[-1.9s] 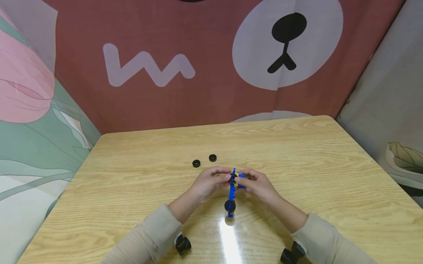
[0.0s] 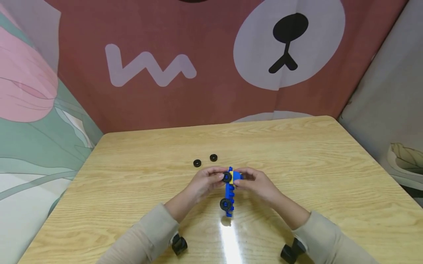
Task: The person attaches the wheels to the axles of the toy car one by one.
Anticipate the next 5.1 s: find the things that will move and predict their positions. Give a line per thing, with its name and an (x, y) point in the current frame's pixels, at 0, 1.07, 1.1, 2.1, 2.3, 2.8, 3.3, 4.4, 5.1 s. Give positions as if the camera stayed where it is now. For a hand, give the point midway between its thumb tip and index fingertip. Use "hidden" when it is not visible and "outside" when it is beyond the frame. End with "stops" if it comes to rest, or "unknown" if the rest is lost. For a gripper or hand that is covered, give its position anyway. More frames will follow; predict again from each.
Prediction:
blue toy car: (230, 191) (229, 193) (229, 193) (228, 194) (230, 192) (230, 182) (230, 180) (235, 179) (237, 180)
left hand: (227, 174) (229, 174) (229, 174) (232, 175) (230, 173) (225, 165) (223, 164) (216, 172) (201, 167)
right hand: (236, 177) (235, 180) (235, 180) (232, 180) (234, 178) (234, 181) (235, 189) (245, 185) (247, 187)

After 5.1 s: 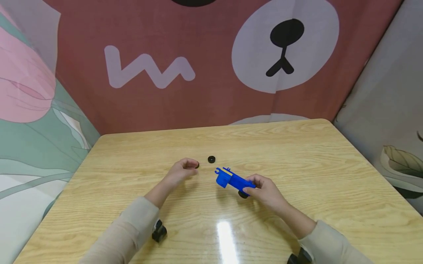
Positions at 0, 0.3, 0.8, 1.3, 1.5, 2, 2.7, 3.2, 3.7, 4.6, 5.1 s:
black toy wheel: (196, 165) (196, 165) (196, 165) (195, 165) (194, 165) (200, 167) (209, 169) (218, 172) (221, 173) (223, 176) (223, 176)
left hand: (199, 168) (196, 165) (196, 163) (198, 166) (198, 167) (204, 168) (214, 170) (222, 173) (225, 175) stops

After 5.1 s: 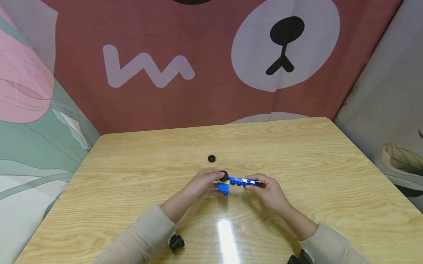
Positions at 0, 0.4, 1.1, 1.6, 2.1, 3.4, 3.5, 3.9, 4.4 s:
blue toy car: (235, 183) (235, 182) (235, 185) (236, 190) (236, 191) (235, 192) (235, 192) (236, 192) (229, 187)
left hand: (226, 175) (228, 177) (229, 180) (232, 182) (231, 179) (227, 181) (228, 180) (228, 181) (220, 178)
right hand: (247, 184) (246, 184) (238, 181) (234, 184) (234, 184) (233, 186) (233, 186) (232, 185) (237, 175)

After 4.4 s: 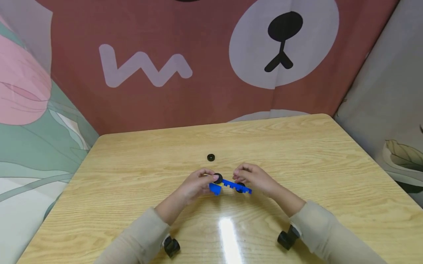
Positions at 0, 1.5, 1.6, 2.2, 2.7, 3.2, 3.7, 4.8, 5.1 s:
blue toy car: (228, 186) (210, 181) (209, 180) (206, 180) (206, 180) (204, 179) (206, 178) stops
black toy wheel: (217, 178) (199, 175) (198, 175) (194, 174) (194, 175) (192, 174) (195, 174) stops
black toy wheel: (211, 158) (211, 158) (211, 158) (211, 160) (217, 160) (218, 163) (220, 171) (221, 178) (221, 180)
left hand: (219, 177) (200, 174) (199, 174) (195, 173) (196, 174) (193, 173) (196, 172) stops
right hand: (236, 174) (215, 157) (214, 157) (211, 162) (217, 163) (218, 165) (220, 173) (220, 176) (221, 176)

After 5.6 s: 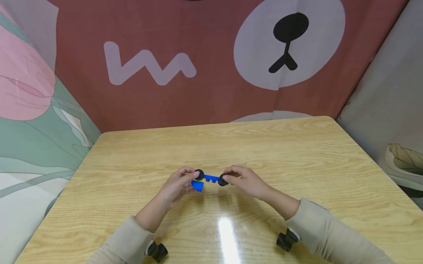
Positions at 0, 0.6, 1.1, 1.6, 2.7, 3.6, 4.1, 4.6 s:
left hand: (200, 173) (200, 175) (207, 171) (208, 170) (209, 172) (208, 172) (208, 173) (206, 178)

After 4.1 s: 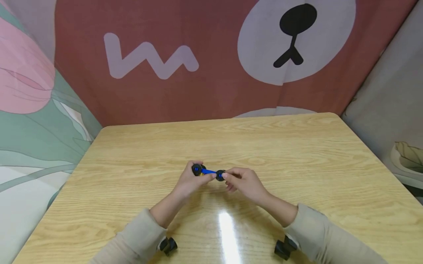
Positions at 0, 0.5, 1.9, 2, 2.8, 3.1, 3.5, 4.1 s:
blue toy car: (208, 172) (211, 174) (218, 174) (218, 174) (220, 174) (220, 174) (224, 175) (226, 181)
black toy wheel: (197, 169) (199, 168) (207, 163) (207, 163) (209, 165) hidden hidden hidden
black toy wheel: (221, 175) (223, 173) (232, 167) (232, 167) (232, 167) (232, 167) (235, 168) (237, 174)
left hand: (210, 169) (208, 174) (206, 173) (206, 173) (208, 174) (208, 174) (213, 177) (215, 181)
right hand: (223, 177) (227, 181) (237, 176) (238, 177) (241, 175) (244, 178) (245, 178) (248, 183)

